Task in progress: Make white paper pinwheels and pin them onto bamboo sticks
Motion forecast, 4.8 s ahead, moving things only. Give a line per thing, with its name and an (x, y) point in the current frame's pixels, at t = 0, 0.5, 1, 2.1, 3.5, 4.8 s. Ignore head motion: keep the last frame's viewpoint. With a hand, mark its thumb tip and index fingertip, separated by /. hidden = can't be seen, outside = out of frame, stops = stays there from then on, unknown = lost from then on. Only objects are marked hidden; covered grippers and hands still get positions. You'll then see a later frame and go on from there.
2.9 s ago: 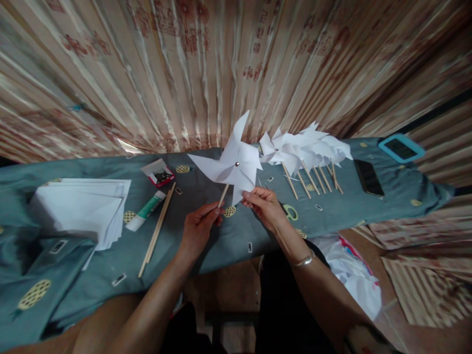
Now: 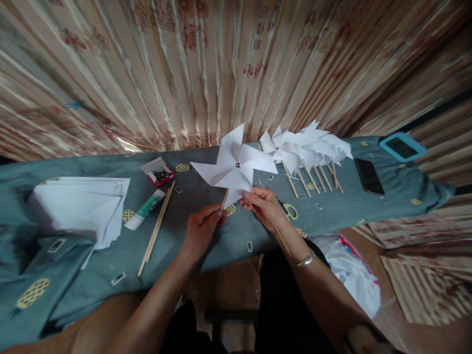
white paper pinwheel on a stick: (237, 166) (239, 169) (228, 168) (268, 149) (261, 154) (261, 154)
left hand: (224, 210)/(228, 206) (229, 213)/(231, 211) (233, 213)/(233, 214) (232, 220)/(230, 211) (232, 234)/(237, 226) unknown
right hand: (242, 193)/(244, 199) (234, 199)/(236, 201) (221, 211)/(228, 208) (271, 179)/(280, 178) (243, 193)/(240, 195) (111, 188)/(109, 185)

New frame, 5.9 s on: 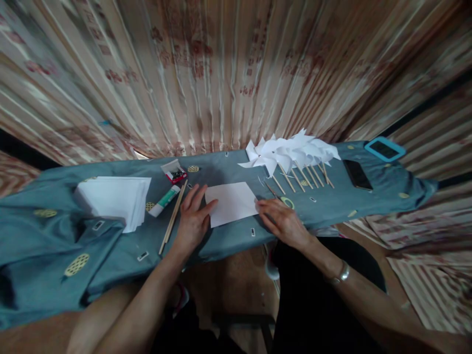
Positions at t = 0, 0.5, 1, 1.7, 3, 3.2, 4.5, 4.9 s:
square white paper sheet: (231, 203) (239, 214) (236, 209) (233, 209) (235, 211) stops
left hand: (202, 212)/(217, 202) (230, 232)/(238, 228) (242, 245)/(248, 226) (241, 250)/(240, 224) (241, 248)/(239, 225) (233, 247)/(232, 225) (214, 251)/(213, 230) (217, 246)/(213, 225)
right hand: (261, 215)/(255, 213) (252, 234)/(245, 223) (248, 215)/(247, 201) (248, 216)/(244, 208) (248, 220)/(247, 206) (257, 221)/(255, 207) stops

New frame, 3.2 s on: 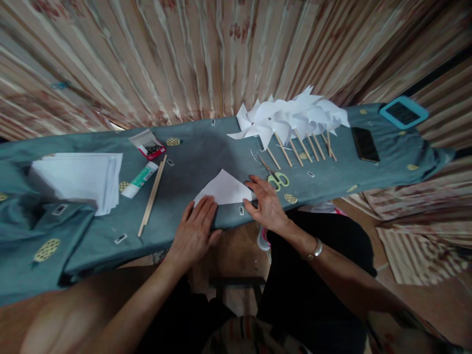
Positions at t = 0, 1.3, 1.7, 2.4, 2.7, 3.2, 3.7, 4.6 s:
square white paper sheet: (223, 190) (222, 192) (222, 191) (221, 192) (220, 194) (246, 173) (229, 192) (222, 197)
left hand: (218, 227)/(217, 205) (198, 232)/(195, 211) (201, 227)/(194, 206) (201, 217)/(192, 194) (202, 209)/(196, 188) (208, 212)/(194, 190) (214, 214)/(221, 211) (209, 221)/(214, 218)
right hand: (245, 199)/(244, 184) (241, 196)/(241, 186) (243, 197)/(242, 184) (240, 194)/(240, 181) (235, 195)/(235, 186) (260, 179)/(260, 180) (240, 213)/(228, 209) (242, 200)/(240, 201)

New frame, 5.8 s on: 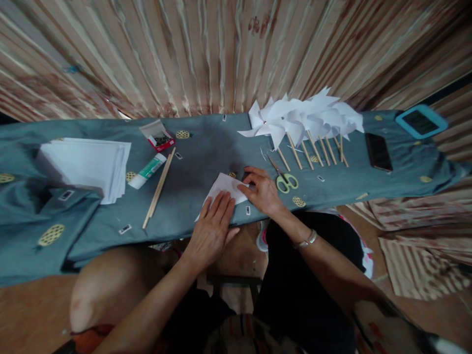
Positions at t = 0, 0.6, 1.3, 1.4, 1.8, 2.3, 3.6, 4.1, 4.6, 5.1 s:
square white paper sheet: (223, 192) (223, 191) (224, 190) (225, 189) (228, 190) (227, 190) (221, 195) (228, 184) (211, 159) (218, 150)
left hand: (238, 227)/(235, 201) (238, 227)/(234, 201) (239, 228)/(234, 201) (238, 228)/(233, 201) (237, 227)/(234, 201) (231, 227)/(233, 202) (196, 242)/(194, 213) (212, 190)/(203, 171) (210, 173)/(204, 170) (214, 165)/(205, 157)
right hand: (239, 186)/(242, 186) (239, 185)/(241, 186) (236, 202)/(238, 182) (238, 202)/(239, 182) (265, 192)/(267, 172) (247, 197)/(250, 176) (239, 193)/(237, 183) (252, 179)/(249, 176) (280, 166)/(275, 159) (286, 185)/(285, 180)

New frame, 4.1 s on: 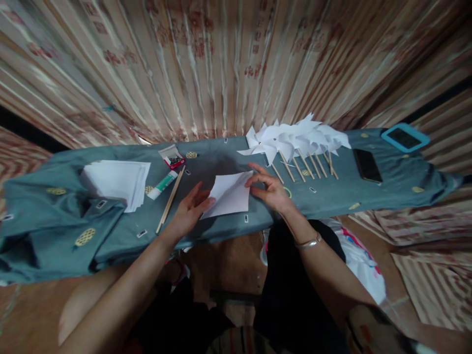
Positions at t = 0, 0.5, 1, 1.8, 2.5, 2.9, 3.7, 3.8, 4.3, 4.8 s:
square white paper sheet: (229, 194) (215, 174) (220, 167) (181, 139) (192, 145) (195, 146) (194, 146) (194, 146) (195, 147) (202, 151)
green-handled scissors: (279, 187) (274, 184) (276, 189) (231, 205) (224, 200) (223, 198) (222, 197) (222, 197) (222, 197) (225, 195)
left hand: (215, 198)/(208, 184) (213, 185)/(209, 183) (216, 178)/(210, 172) (198, 157)/(190, 156) (208, 162)/(202, 161) (210, 165)/(202, 161) (209, 164)/(204, 163) (209, 164)/(203, 162) (208, 164)/(203, 169) (213, 171)/(208, 172)
right hand: (248, 190)/(246, 187) (273, 178)/(269, 173) (281, 196)/(281, 191) (232, 210)/(226, 204) (222, 207)/(214, 202) (221, 206)/(214, 201) (216, 210)/(213, 203) (216, 210)/(213, 203) (215, 209)/(214, 203) (218, 206)/(216, 201)

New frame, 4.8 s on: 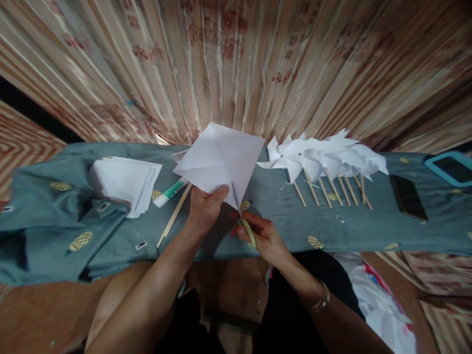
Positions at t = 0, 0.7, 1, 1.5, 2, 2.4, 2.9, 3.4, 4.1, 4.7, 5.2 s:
square white paper sheet: (222, 162) (227, 165) (227, 165) (231, 168) (231, 171) (232, 171) (232, 172) (232, 171) (232, 171) (218, 169) (255, 202)
green-handled scissors: (243, 219) (244, 217) (243, 217) (246, 217) (246, 216) (246, 215) (246, 215) (246, 215) (245, 215) (276, 211) (293, 197)
left hand: (231, 187)/(225, 186) (233, 190)/(227, 194) (234, 190)/(227, 194) (236, 193)/(229, 196) (235, 195)/(229, 201) (236, 196)/(228, 203) (236, 196)/(227, 203) (236, 197)/(229, 204) (235, 195)/(230, 198) (226, 192)/(220, 191) (244, 215)/(242, 210)
right hand: (233, 232)/(229, 221) (235, 228)/(229, 221) (233, 229)/(231, 222) (235, 227)/(235, 215) (235, 226)/(236, 215) (235, 226)/(236, 214) (235, 227)/(238, 216) (235, 226)/(241, 225) (234, 229)/(239, 227) (275, 213)/(262, 213) (282, 202)/(280, 198)

